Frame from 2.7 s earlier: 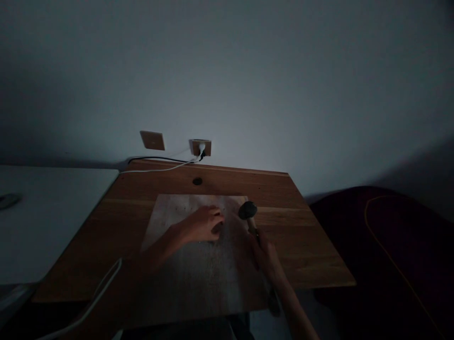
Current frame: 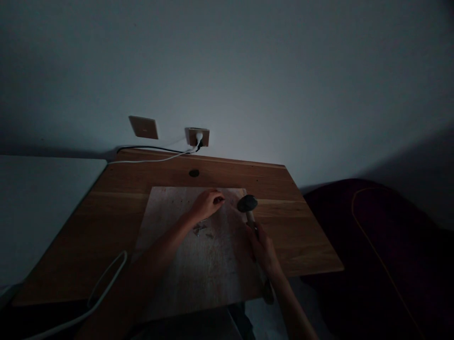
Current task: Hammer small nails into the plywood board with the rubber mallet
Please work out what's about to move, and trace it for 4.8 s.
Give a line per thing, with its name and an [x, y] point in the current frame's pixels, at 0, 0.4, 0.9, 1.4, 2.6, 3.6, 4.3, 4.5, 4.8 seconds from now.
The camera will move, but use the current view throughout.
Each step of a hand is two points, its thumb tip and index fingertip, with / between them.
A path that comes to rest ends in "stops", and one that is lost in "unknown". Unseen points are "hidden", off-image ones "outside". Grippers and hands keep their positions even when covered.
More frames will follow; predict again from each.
rubber mallet with wooden handle: [252, 221] [252, 221] [235, 212] [245, 222] [248, 225] [229, 211] [236, 225] stops
left hand: [222, 202]/[224, 202] [223, 201]/[224, 202] [226, 209]/[225, 188] [218, 204]/[222, 195] [212, 201]/[215, 200] [213, 206]/[217, 190] [211, 202]/[214, 199] [209, 214]/[216, 215] [207, 226]/[212, 233]
right hand: [248, 227]/[245, 226] [248, 226]/[245, 226] [232, 219]/[231, 222] [242, 228]/[239, 228] [246, 230]/[242, 230] [226, 218]/[224, 219] [234, 231]/[231, 231] stops

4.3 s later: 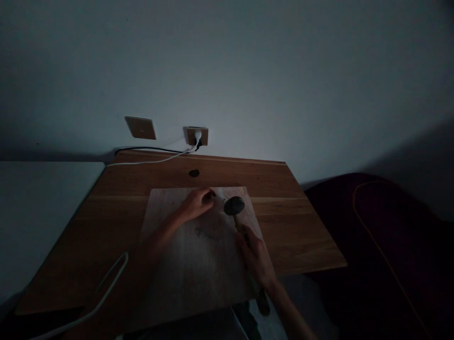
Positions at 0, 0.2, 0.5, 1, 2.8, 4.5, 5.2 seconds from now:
rubber mallet with wooden handle: [238, 225] [238, 227] [239, 227] [238, 227] [216, 211] hidden [230, 223]
left hand: [212, 202]/[215, 198] [210, 214]/[218, 215] [209, 227]/[215, 234] [203, 200]/[205, 199] [205, 206]/[206, 193] [193, 202]/[197, 200] [198, 203]/[198, 198]
right hand: [236, 231]/[234, 231] [238, 234]/[233, 232] [237, 234]/[234, 232] [238, 234]/[233, 233] [213, 219]/[213, 216] unknown

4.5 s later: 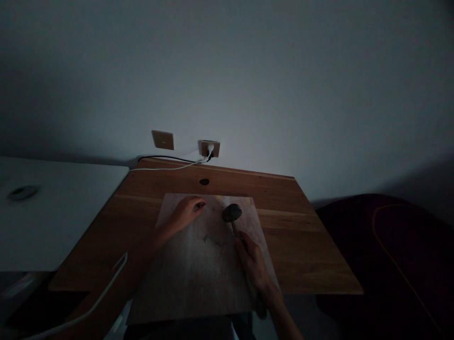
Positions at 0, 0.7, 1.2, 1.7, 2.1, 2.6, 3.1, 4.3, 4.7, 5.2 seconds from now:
rubber mallet with wooden handle: hidden [236, 230] [233, 225] [222, 215] [216, 217] [230, 224] [238, 232] [241, 233] [236, 228] [219, 222]
left hand: [202, 207]/[206, 206] [206, 208]/[207, 205] [204, 208]/[206, 205] [203, 208]/[206, 207] [206, 212]/[206, 198] [201, 214]/[207, 204] [204, 241]/[212, 247] [198, 209]/[202, 207] stops

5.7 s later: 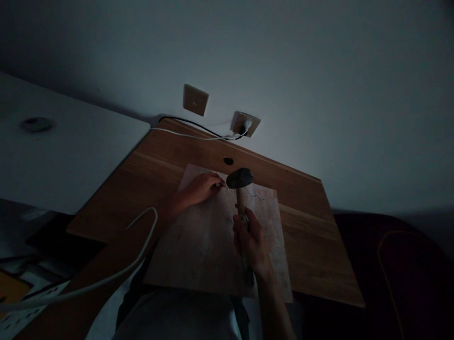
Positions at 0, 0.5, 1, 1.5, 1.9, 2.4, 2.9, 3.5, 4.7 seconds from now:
rubber mallet with wooden handle: [242, 203] [240, 202] [241, 203] [234, 203] [236, 203] [235, 202] [245, 206] [266, 226] [263, 226]
left hand: [220, 188]/[225, 188] [222, 188]/[222, 187] [221, 187]/[222, 186] [222, 192]/[224, 178] [221, 187]/[221, 187] [222, 192]/[224, 181] [223, 192]/[225, 178] [228, 222]/[232, 228] [211, 184]/[216, 184]
right hand: [234, 214]/[233, 209] [234, 215]/[233, 208] [234, 214]/[233, 208] [228, 216]/[227, 213] [230, 214]/[229, 210] [228, 215]/[228, 211] [241, 219]/[239, 213] [265, 240]/[260, 231] [263, 240]/[259, 230]

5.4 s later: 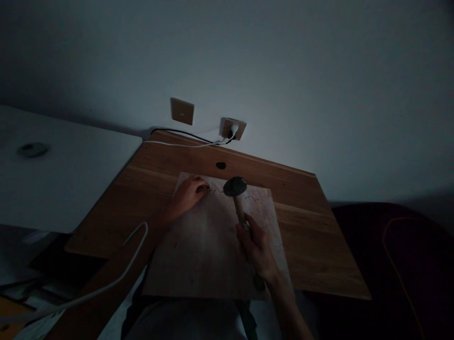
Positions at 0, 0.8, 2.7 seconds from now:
rubber mallet with wooden handle: [240, 210] [221, 201] [254, 217]
left hand: [208, 189]/[208, 190] [208, 188]/[208, 185] [239, 237]/[239, 240]
right hand: [237, 224]/[236, 216] [217, 214]/[217, 207] [251, 228]/[249, 222]

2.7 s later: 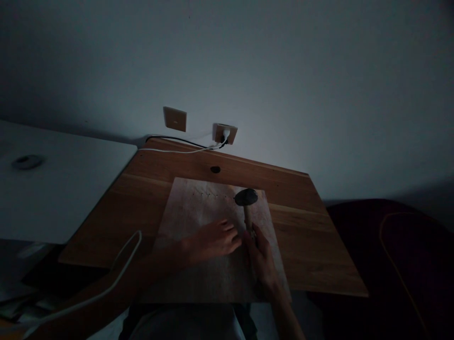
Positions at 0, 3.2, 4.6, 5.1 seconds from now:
left hand: [233, 240]/[235, 243] [193, 188]/[195, 186] [194, 195]/[197, 189] [193, 194]/[198, 189]

